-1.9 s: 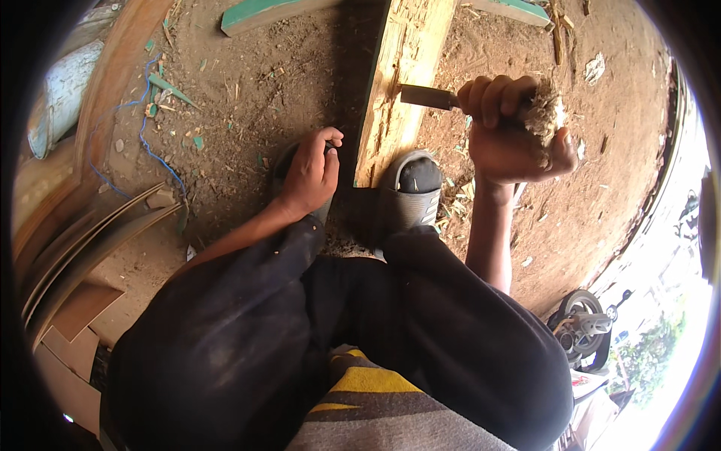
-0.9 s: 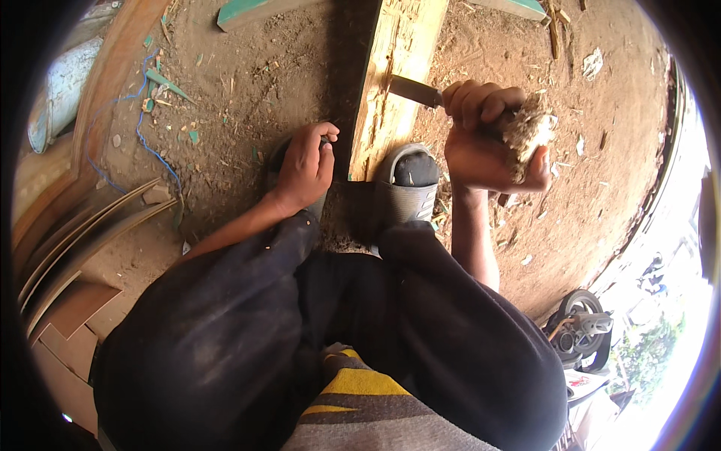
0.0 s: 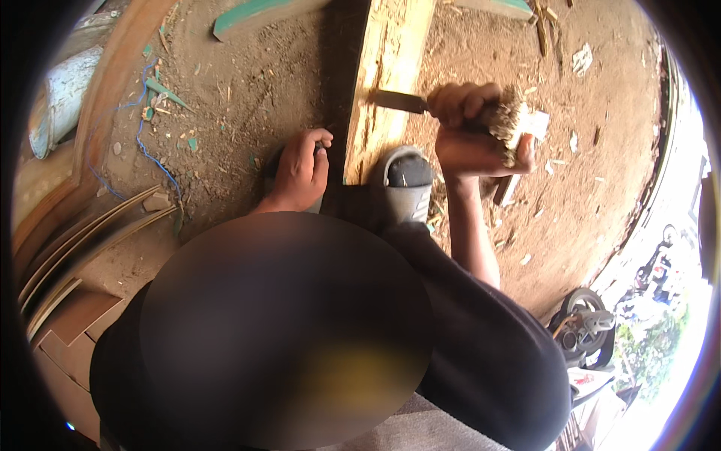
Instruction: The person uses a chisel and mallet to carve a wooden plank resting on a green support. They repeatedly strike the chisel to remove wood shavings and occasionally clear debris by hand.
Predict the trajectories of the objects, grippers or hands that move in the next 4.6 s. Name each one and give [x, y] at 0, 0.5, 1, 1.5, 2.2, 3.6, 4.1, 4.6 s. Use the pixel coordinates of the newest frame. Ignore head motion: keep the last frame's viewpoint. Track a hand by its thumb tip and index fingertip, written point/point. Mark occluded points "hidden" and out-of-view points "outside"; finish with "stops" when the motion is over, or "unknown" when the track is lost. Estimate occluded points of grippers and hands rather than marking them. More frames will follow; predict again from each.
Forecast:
chisel with frayed wooden handle: [444, 108] [478, 140] [590, 76] [565, 8] hidden [474, 40] outside outside
left hand: [321, 151]/[327, 136] [363, 131]/[365, 98] [386, 137]/[383, 108] [322, 131]/[308, 135] [316, 171]/[318, 166] stops
right hand: [550, 147]/[492, 109] [559, 137]/[513, 115] [577, 43]/[582, 46] unknown

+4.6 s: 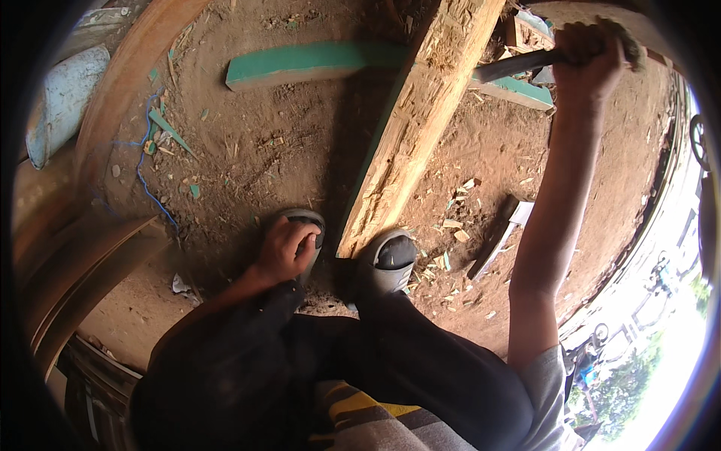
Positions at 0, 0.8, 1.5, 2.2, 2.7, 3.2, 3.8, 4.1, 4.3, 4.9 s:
chisel with frayed wooden handle: [552, 58] [482, 39] [433, 38] [479, 34] [469, 39] [456, 44] [464, 39] [498, 46] [459, 46] [506, 42]
right hand: [588, 19]/[591, 43] outside/[489, 0] [402, 31]/outside [398, 38]/[387, 9] [438, 13]/outside [412, 9]/outside [430, 8]/outside [423, 27]/outside [413, 26]/outside [421, 17]/outside

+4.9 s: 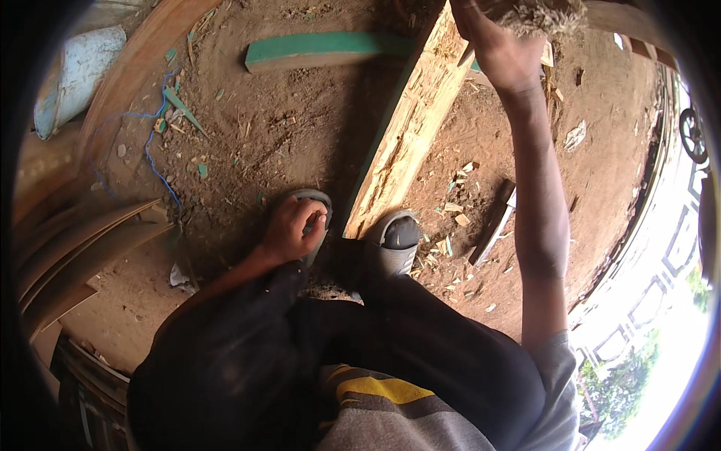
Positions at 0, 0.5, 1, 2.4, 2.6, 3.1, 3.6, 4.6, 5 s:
chisel with frayed wooden handle: [498, 32] [441, 27] [484, 58] [495, 126] [430, 155] [439, 155] [447, 146] [357, 237] [356, 240]
right hand: [427, 11]/outside [429, 41]/[424, 33] outside [561, 60]/[518, 80] [464, 81]/[433, 98] [466, 93]/[446, 111] [493, 91]/[454, 108] [316, 299]/[312, 260] [306, 305]/[305, 266]

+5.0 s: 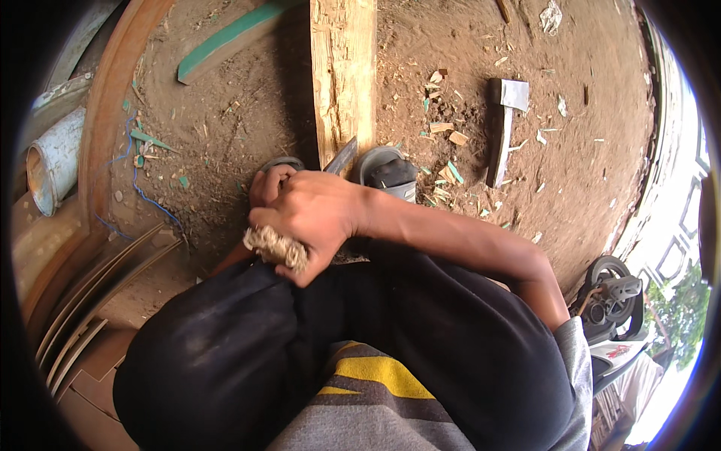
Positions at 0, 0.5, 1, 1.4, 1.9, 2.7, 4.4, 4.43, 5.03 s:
chisel with frayed wooden handle: [320, 187] [320, 188] [317, 184] [327, 177] [322, 192] [317, 191] [391, 19] [384, 22] outside
right hand: [287, 271]/[273, 229] [283, 271]/[269, 225] [282, 264]/[273, 222] [289, 251]/[280, 212] [292, 259]/[283, 221] [291, 270]/[270, 237] outside outside outside

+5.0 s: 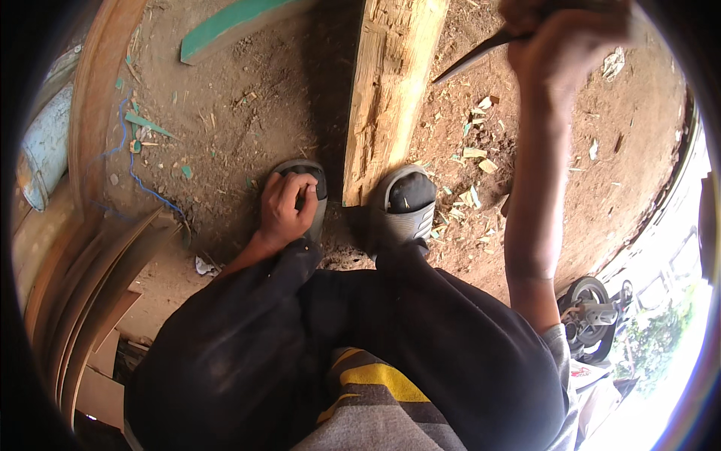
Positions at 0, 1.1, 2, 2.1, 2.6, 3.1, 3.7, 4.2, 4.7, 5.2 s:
chisel with frayed wooden handle: [509, 34] [454, 57] [461, 43] [483, 38] [524, 70] [522, 20] [510, 50] [415, 60] [402, 54] [398, 69]

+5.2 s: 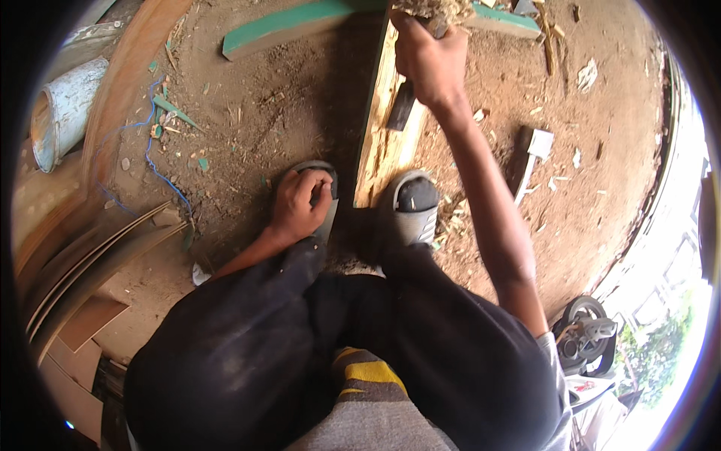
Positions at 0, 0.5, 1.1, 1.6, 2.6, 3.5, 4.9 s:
chisel with frayed wooden handle: [415, 72] [425, 69] [493, 38] [491, 27] [422, 59] [476, 31] [453, 75]
left hand: [324, 187]/[326, 182] [325, 187]/[326, 182] [324, 188]/[326, 182] [324, 188]/[326, 182] [324, 187]/[326, 182] [325, 187]/[327, 182] [467, 314]/[469, 330]
right hand: [388, 0]/[397, 21] [403, 2]/[408, 24] outside outside outside/[418, 2] outside [534, 31]/[477, 44]

